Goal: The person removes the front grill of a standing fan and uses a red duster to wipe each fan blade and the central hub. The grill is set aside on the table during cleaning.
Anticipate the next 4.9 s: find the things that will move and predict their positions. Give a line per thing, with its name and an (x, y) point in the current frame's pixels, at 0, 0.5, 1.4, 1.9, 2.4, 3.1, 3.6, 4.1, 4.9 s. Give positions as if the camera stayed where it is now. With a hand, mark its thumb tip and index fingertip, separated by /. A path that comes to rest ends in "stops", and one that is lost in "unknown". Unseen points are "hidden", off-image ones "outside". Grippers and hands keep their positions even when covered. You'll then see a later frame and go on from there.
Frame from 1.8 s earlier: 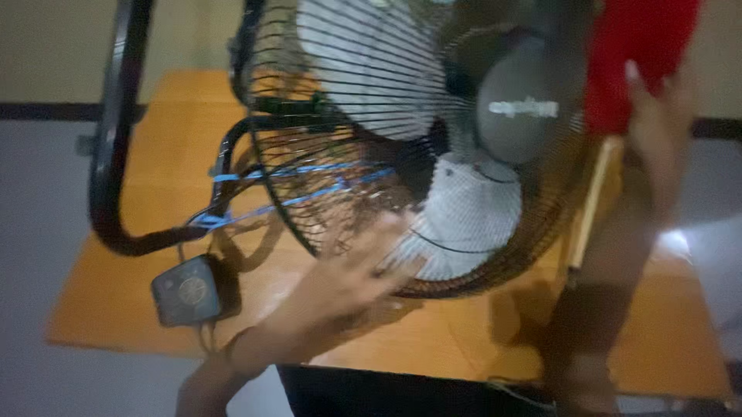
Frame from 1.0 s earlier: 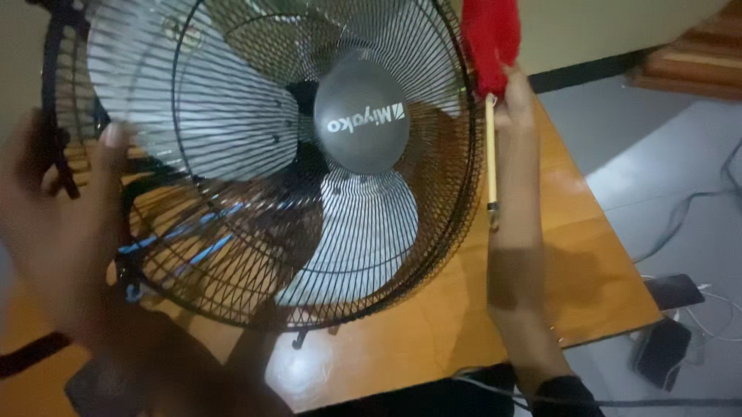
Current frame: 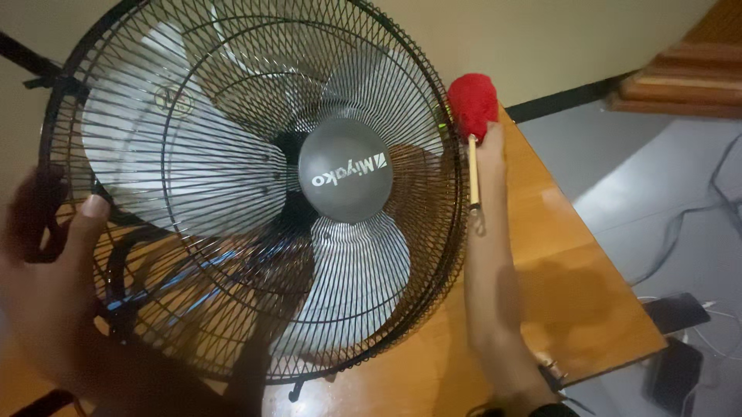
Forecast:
red duster with wooden handle: (473, 114) (492, 112) (483, 76) (487, 71) (484, 80) (481, 74) (482, 81) (505, 61) (475, 54)
black wire front fan grill: (278, 174) (284, 175) (292, 171) (290, 178) (288, 180) (278, 175) (292, 189) (317, 187) (336, 187)
left hand: (101, 204)/(47, 174) (115, 203)/(62, 181) outside (383, 5)/(378, 7) (382, 14)/(375, 7) (391, 20)/(395, 8) outside outside outside
right hand: (496, 111)/(493, 103) (523, 111)/(521, 105) (483, 94)/(475, 85) (486, 91)/(484, 75) (486, 92)/(480, 82) (478, 92)/(472, 87) (487, 100)/(481, 86) (499, 84)/(502, 66) (473, 92)/(478, 69)

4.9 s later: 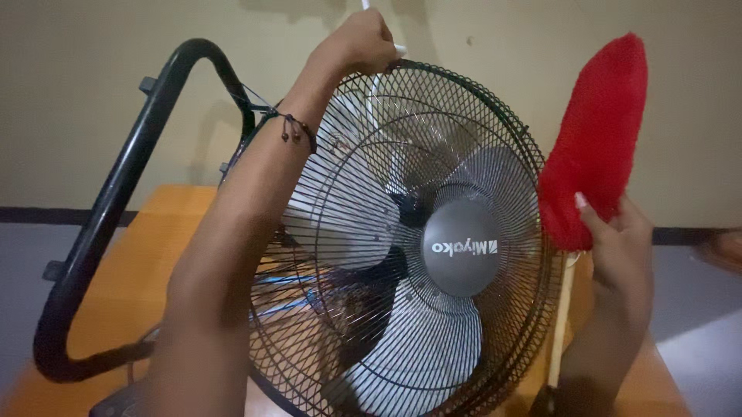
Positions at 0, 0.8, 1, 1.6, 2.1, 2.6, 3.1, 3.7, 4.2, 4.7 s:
red duster with wooden handle: (589, 164) (597, 164) (595, 161) (574, 196) (574, 194) (561, 193) (549, 196) (569, 183) (574, 187) (570, 195)
black wire front fan grill: (417, 243) (408, 244) (410, 241) (402, 243) (403, 244) (395, 246) (368, 261) (401, 249) (400, 249) (392, 242)
left hand: (391, 55)/(386, 58) (371, 59)/(384, 57) (384, 56)/(381, 60) (385, 52)/(373, 43) (384, 52)/(380, 39) (414, 40)/(412, 21) (527, 48)/(537, 26) (394, 58)/(376, 56) (400, 56)/(386, 63) (240, 165)/(220, 119)
right hand: (580, 197)/(588, 177) (583, 195)/(594, 173) (581, 196)/(592, 175) (580, 203)/(570, 188) (576, 197)/(572, 182) (561, 195)/(556, 181) (553, 205)/(550, 197) (569, 192)/(573, 180) (576, 201)/(579, 186) (582, 203)/(574, 202)

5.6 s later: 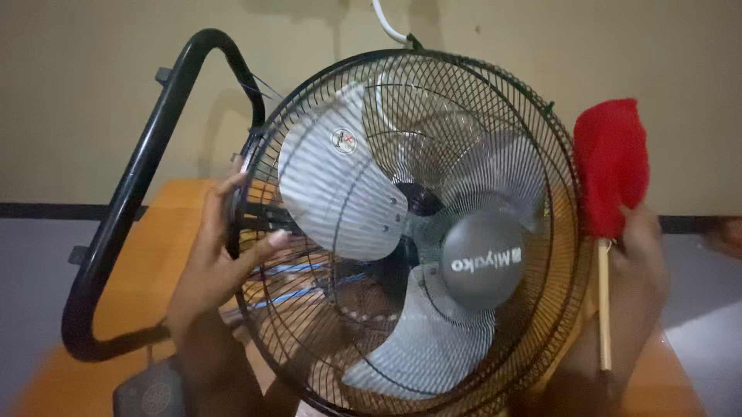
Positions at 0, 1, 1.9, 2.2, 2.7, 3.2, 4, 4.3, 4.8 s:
red duster with wooden handle: (610, 188) (598, 172) (673, 166) (696, 146) outside outside outside (618, 303) (585, 286)
black wire front fan grill: (427, 241) (411, 248) (456, 235) (485, 255) outside outside outside outside outside
left hand: (278, 236)/(248, 175) (280, 241)/(240, 222) (339, 239)/(301, 207) (377, 248)/(349, 216) (592, 358)/(532, 299) outside outside outside outside/(552, 409)
right hand: (591, 186)/(585, 173) (611, 182)/(607, 170) (665, 195)/(690, 172) (669, 219)/(706, 185) outside outside outside (638, 351)/(647, 316) (583, 329)/(607, 298)

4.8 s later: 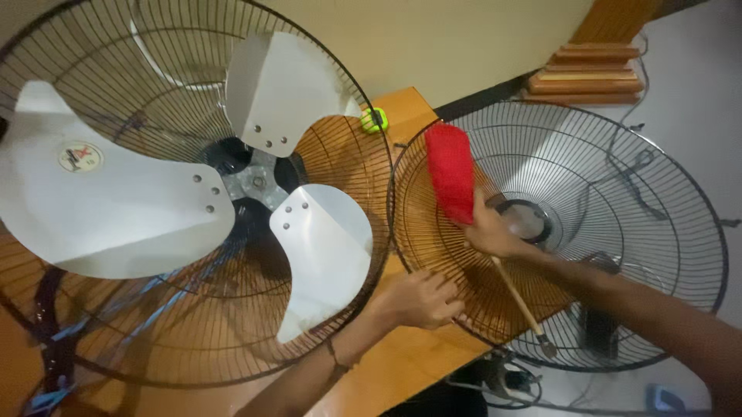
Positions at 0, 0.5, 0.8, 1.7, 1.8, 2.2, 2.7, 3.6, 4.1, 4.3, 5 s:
red duster with wooden handle: (454, 183) (443, 164) (435, 159) (426, 177) (426, 166) (460, 117) (350, 77) (136, 146) (115, 182) (107, 177) (177, 132)
black wire front fan grill: (551, 234) (476, 228) stops
black fan with three white blades: (255, 183) (265, 185) (268, 187) (261, 218) (258, 203) (246, 210) stops
left hand: (454, 314)/(452, 303) (365, 334)/(368, 292) (355, 343)/(360, 315) (358, 371)/(351, 330) (350, 371)/(343, 325) (282, 333)/(263, 281) (166, 286)/(110, 230) (174, 278)/outside (161, 275)/(41, 216) (157, 274)/(28, 213) (102, 250)/outside
right hand: (463, 221)/(473, 186) (429, 199)/(455, 170) (422, 200)/(446, 166) (420, 208)/(436, 178) (420, 205)/(435, 174) (441, 165)/(476, 125) (360, 123)/(367, 105) (243, 202)/(200, 133) (262, 191)/(160, 141) (233, 179)/(140, 139) (268, 189)/(248, 133)

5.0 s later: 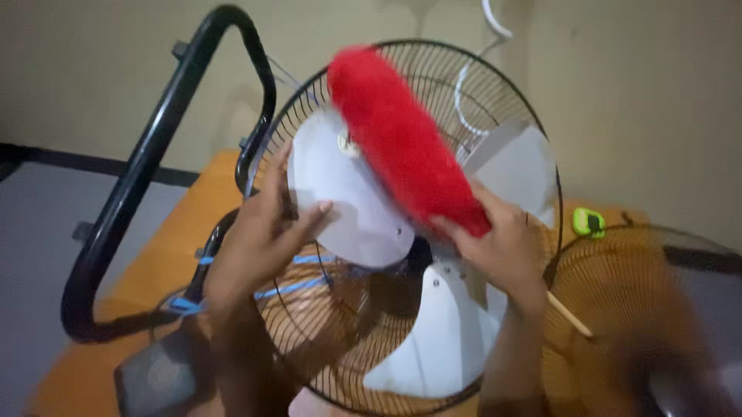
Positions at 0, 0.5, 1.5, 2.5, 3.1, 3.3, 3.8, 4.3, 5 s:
red duster with wooden handle: (408, 151) (384, 187) (374, 180) (399, 174) (402, 154) (386, 169) (402, 161) (419, 185) (403, 161)
left hand: (327, 206)/(289, 141) (320, 213)/(268, 150) (317, 208)/(271, 151) (315, 215)/(272, 155) (315, 207)/(280, 152) (319, 210)/(274, 157) (322, 209)/(273, 166) (315, 213)/(274, 149) (319, 228)/(282, 168)
right hand: (442, 225)/(455, 175) (459, 238)/(447, 203) (441, 230)/(433, 201) (422, 232)/(426, 205) (449, 221)/(452, 184) (446, 226)/(447, 189) (443, 230)/(442, 192) (449, 254)/(452, 228) (430, 244)/(437, 208)

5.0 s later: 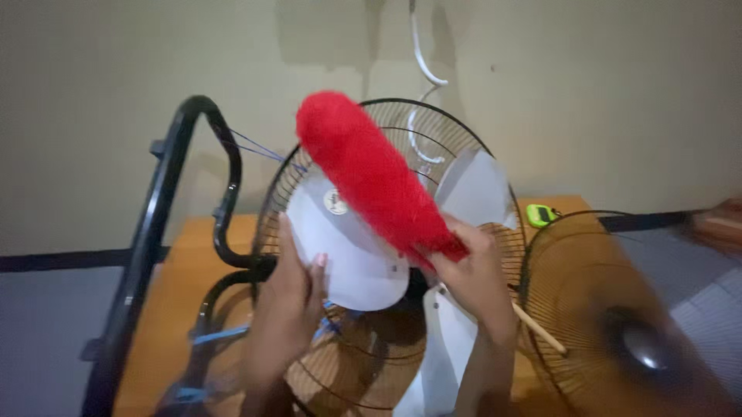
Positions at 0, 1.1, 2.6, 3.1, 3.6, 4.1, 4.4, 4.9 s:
red duster with wooden handle: (380, 185) (374, 198) (412, 157) (452, 148) (392, 168) (377, 226) (402, 204) (447, 176)
black fan with three white blades: (420, 261) (420, 261) (412, 247) (401, 249) (397, 260) (410, 257) (415, 254) (426, 256)
left hand: (323, 260)/(277, 216) (312, 244)/(271, 215) (286, 262)/(261, 237) (311, 278)/(288, 249) (305, 351)/(289, 304) (330, 271)/(300, 222) (335, 271)/(303, 216) (327, 220)/(307, 192)
right hand: (421, 250)/(419, 219) (429, 253)/(420, 223) (453, 246)/(451, 228) (461, 207)/(472, 190) (418, 225)/(419, 203) (437, 261)/(423, 235) (455, 247)/(448, 228) (457, 216)/(465, 194)

